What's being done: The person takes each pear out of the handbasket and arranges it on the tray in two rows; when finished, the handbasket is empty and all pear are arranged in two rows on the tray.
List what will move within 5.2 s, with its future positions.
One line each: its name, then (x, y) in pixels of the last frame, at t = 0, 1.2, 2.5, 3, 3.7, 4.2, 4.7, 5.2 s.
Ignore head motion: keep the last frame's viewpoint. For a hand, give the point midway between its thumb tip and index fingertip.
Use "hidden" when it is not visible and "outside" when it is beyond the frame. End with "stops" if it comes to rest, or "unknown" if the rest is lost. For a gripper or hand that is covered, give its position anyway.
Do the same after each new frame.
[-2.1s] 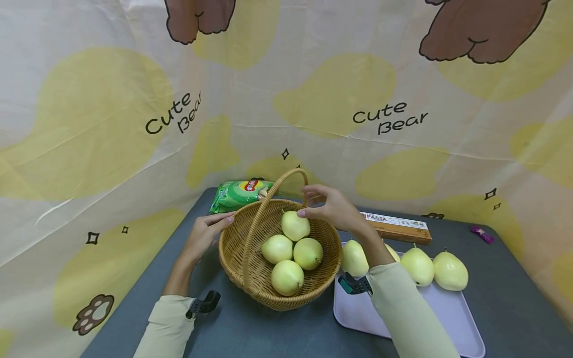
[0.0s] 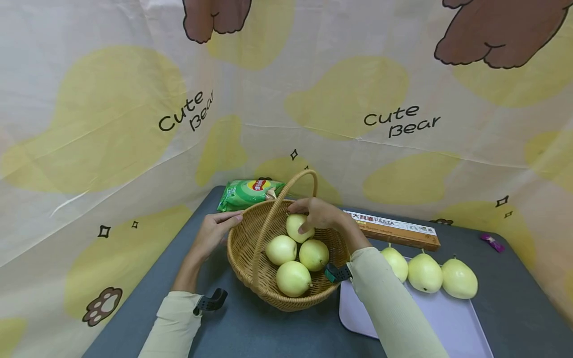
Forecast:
pale yellow-green pear: (300, 228) (299, 229) (304, 226) (318, 229) (348, 236) (365, 245) (370, 266) (368, 284)
right hand: (289, 221) (289, 228) (295, 221) (313, 225) (347, 230) (365, 241) (370, 260) (366, 276)

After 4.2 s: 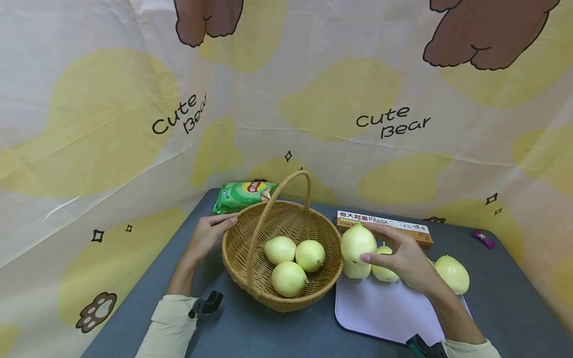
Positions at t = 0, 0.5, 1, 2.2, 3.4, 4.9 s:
pale yellow-green pear: (358, 244) (363, 264) (362, 283) (356, 304) (355, 308) (354, 308)
right hand: (358, 240) (363, 259) (360, 275) (353, 297) (357, 301) (354, 266)

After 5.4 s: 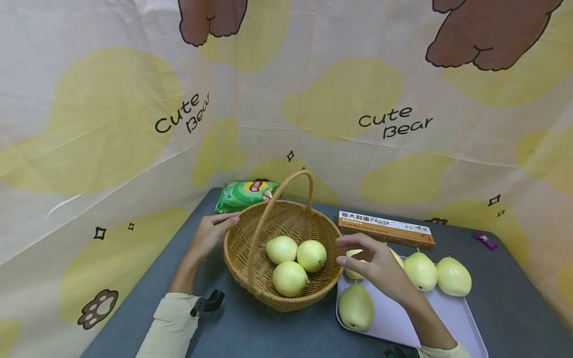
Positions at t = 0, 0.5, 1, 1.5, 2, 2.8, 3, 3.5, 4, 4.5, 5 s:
right hand: (335, 252) (315, 231) (301, 212) (292, 205) (287, 204) (278, 218) (276, 221) (274, 232) (274, 242) stops

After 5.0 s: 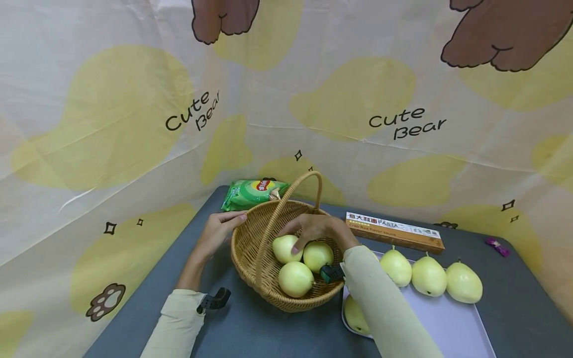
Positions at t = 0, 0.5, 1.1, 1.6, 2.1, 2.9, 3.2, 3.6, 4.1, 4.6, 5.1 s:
pale yellow-green pear: (287, 249) (286, 240) (294, 234) (306, 235) (326, 235) (362, 246) (372, 254) (387, 264) (397, 284) (404, 301) (402, 311)
right hand: (280, 246) (279, 234) (289, 225) (300, 229) (323, 230) (361, 240) (372, 246) (387, 256) (398, 276) (405, 292) (401, 304)

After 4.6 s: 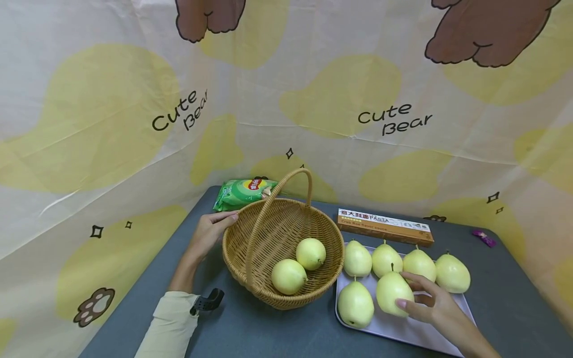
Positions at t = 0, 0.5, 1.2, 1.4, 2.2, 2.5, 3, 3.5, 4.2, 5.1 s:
pale yellow-green pear: (395, 294) (393, 304) (391, 310) (390, 310) (390, 311) (384, 312) stops
right hand: (396, 285) (393, 297) (391, 299) (389, 298) (396, 296) (397, 288) (380, 273) (357, 257) (336, 238) (307, 221)

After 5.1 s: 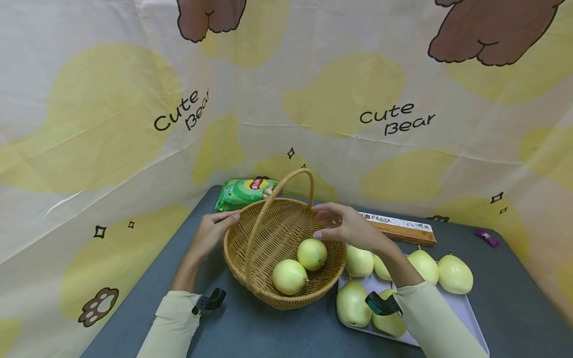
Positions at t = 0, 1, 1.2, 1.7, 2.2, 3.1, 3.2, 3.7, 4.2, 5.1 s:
pale yellow-green pear: (312, 255) (312, 255) (311, 254) (310, 253) (311, 256) (308, 241) (310, 240) (326, 236) (355, 242) (403, 268)
right hand: (309, 222) (296, 241) (296, 244) (297, 248) (299, 253) (299, 241) (302, 238) (316, 233) (345, 236) (400, 257)

